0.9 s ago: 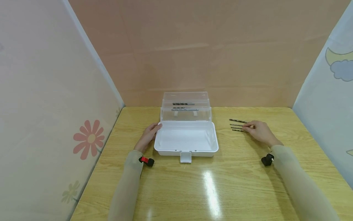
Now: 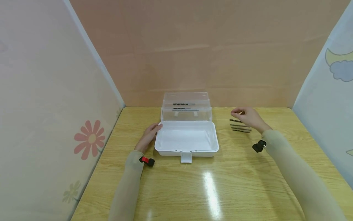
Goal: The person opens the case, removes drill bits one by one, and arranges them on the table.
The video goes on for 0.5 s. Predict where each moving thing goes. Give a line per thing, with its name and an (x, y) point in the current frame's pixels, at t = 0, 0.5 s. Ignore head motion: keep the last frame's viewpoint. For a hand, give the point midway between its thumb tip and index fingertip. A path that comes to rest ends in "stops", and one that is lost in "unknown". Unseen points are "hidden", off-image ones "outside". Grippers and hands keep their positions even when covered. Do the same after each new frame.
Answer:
right hand: (235, 113) (222, 106)

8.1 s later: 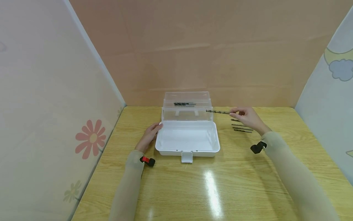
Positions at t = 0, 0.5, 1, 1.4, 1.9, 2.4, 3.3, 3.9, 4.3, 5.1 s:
long bronze twist drill bit: (220, 112) (224, 117) (230, 124) (235, 130) (240, 134) stops
right hand: (234, 114) (239, 118) (244, 126) (249, 132) (254, 135) (254, 136) (253, 136) (255, 136) (254, 136) (243, 115)

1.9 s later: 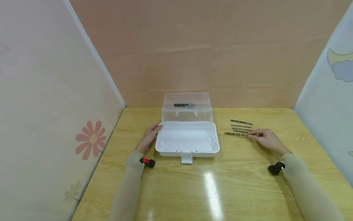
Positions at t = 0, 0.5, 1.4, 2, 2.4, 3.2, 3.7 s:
right hand: (253, 136) (253, 137) (252, 137) (254, 136) (253, 136) (242, 115) (224, 105)

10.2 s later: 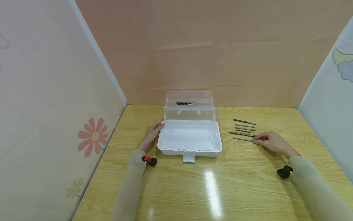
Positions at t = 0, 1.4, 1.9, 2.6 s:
right hand: (258, 142) (249, 124) (241, 119) (228, 114)

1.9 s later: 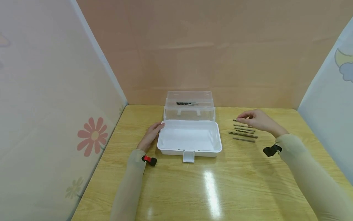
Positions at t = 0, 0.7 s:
right hand: (241, 119) (228, 114)

